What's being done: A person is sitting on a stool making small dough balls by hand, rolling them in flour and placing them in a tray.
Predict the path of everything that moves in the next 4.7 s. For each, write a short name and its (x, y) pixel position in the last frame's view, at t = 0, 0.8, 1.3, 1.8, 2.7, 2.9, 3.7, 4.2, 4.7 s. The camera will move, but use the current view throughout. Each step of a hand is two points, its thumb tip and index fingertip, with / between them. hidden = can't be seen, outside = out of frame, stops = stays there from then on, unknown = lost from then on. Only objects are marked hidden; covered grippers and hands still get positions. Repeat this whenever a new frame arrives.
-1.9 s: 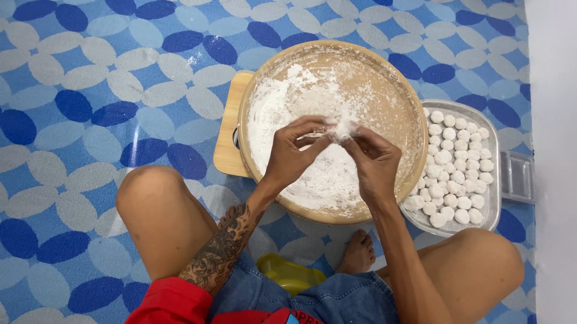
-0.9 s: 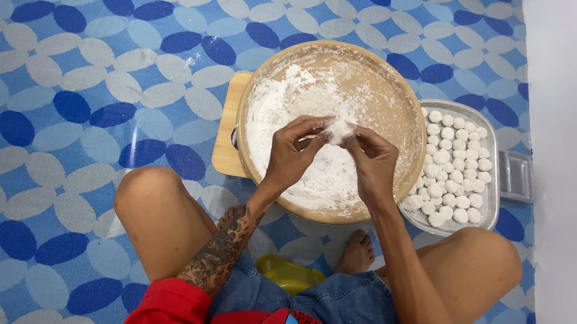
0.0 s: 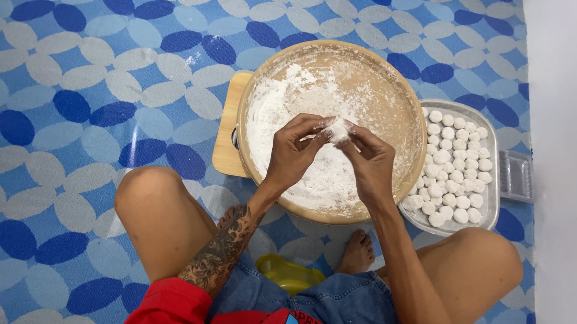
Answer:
right hand: (337, 140)/(342, 127) (338, 139)/(345, 127) (341, 135)/(349, 125) (346, 134)/(354, 126) (345, 135)/(353, 126) (343, 136)/(354, 124) (342, 137)/(352, 123) (327, 146)/(344, 125) (336, 140)/(343, 130)

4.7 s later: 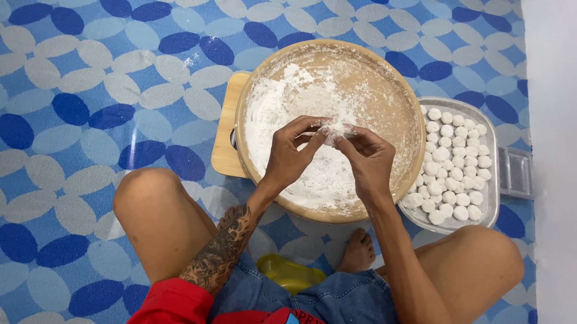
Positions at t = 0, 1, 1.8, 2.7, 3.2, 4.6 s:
small floured dough ball: (336, 130) (335, 128) (336, 128) (403, 152) (446, 202) (438, 202)
left hand: (328, 131)/(331, 121) (326, 136)/(329, 122) (326, 133)/(331, 119) (390, 155)/(397, 142) (437, 197)/(438, 185) (303, 124)/(295, 96)
right hand: (333, 138)/(340, 129) (336, 138)/(345, 124) (338, 136)/(345, 125) (401, 155)/(408, 146) (446, 202)/(458, 198) (324, 106)/(333, 92)

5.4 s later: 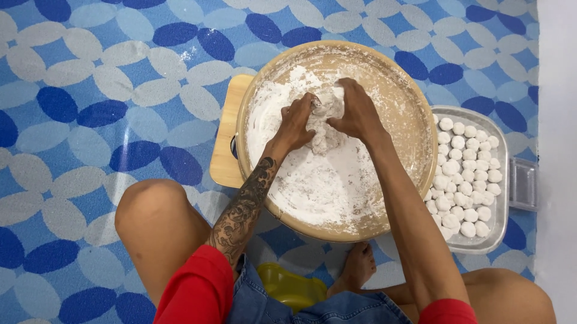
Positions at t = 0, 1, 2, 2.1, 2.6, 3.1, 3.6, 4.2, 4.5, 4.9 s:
small piece of dough: hidden (340, 111) (366, 120) (359, 129) (344, 140) (316, 157) (290, 161) hidden hidden hidden
left hand: (312, 134)/(314, 100) (334, 126)/(328, 107) (338, 128)/(310, 84) (334, 123)/(317, 80) (335, 148)/(336, 134) (318, 160)/(311, 128) (281, 136)/(268, 116) (278, 143)/(275, 131) stops
right hand: (329, 122)/(336, 86) (339, 118)/(344, 109) (375, 135)/(373, 121) (366, 144)/(366, 128) (356, 157)/(355, 132) (312, 175)/(315, 150) (292, 167)/(296, 152) (272, 172)/(275, 169) stops

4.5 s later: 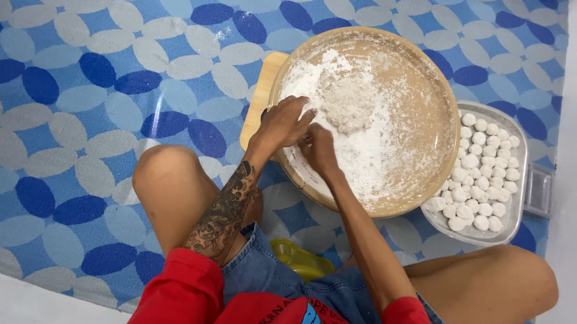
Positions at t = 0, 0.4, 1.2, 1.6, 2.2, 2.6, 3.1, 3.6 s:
left hand: (311, 114)/(309, 103) (312, 118)/(309, 106) (304, 119)/(304, 106) (304, 121)/(303, 106) (303, 120)/(302, 106) (305, 122)/(304, 105) (305, 124)/(303, 108) (306, 125)/(299, 123)
right hand: (299, 141)/(302, 141) (299, 145)/(299, 145) (296, 140)/(295, 139) (299, 137)/(301, 134) (307, 129)/(309, 130) (310, 128)/(308, 121) (317, 126)/(317, 115) (317, 129)/(311, 110)

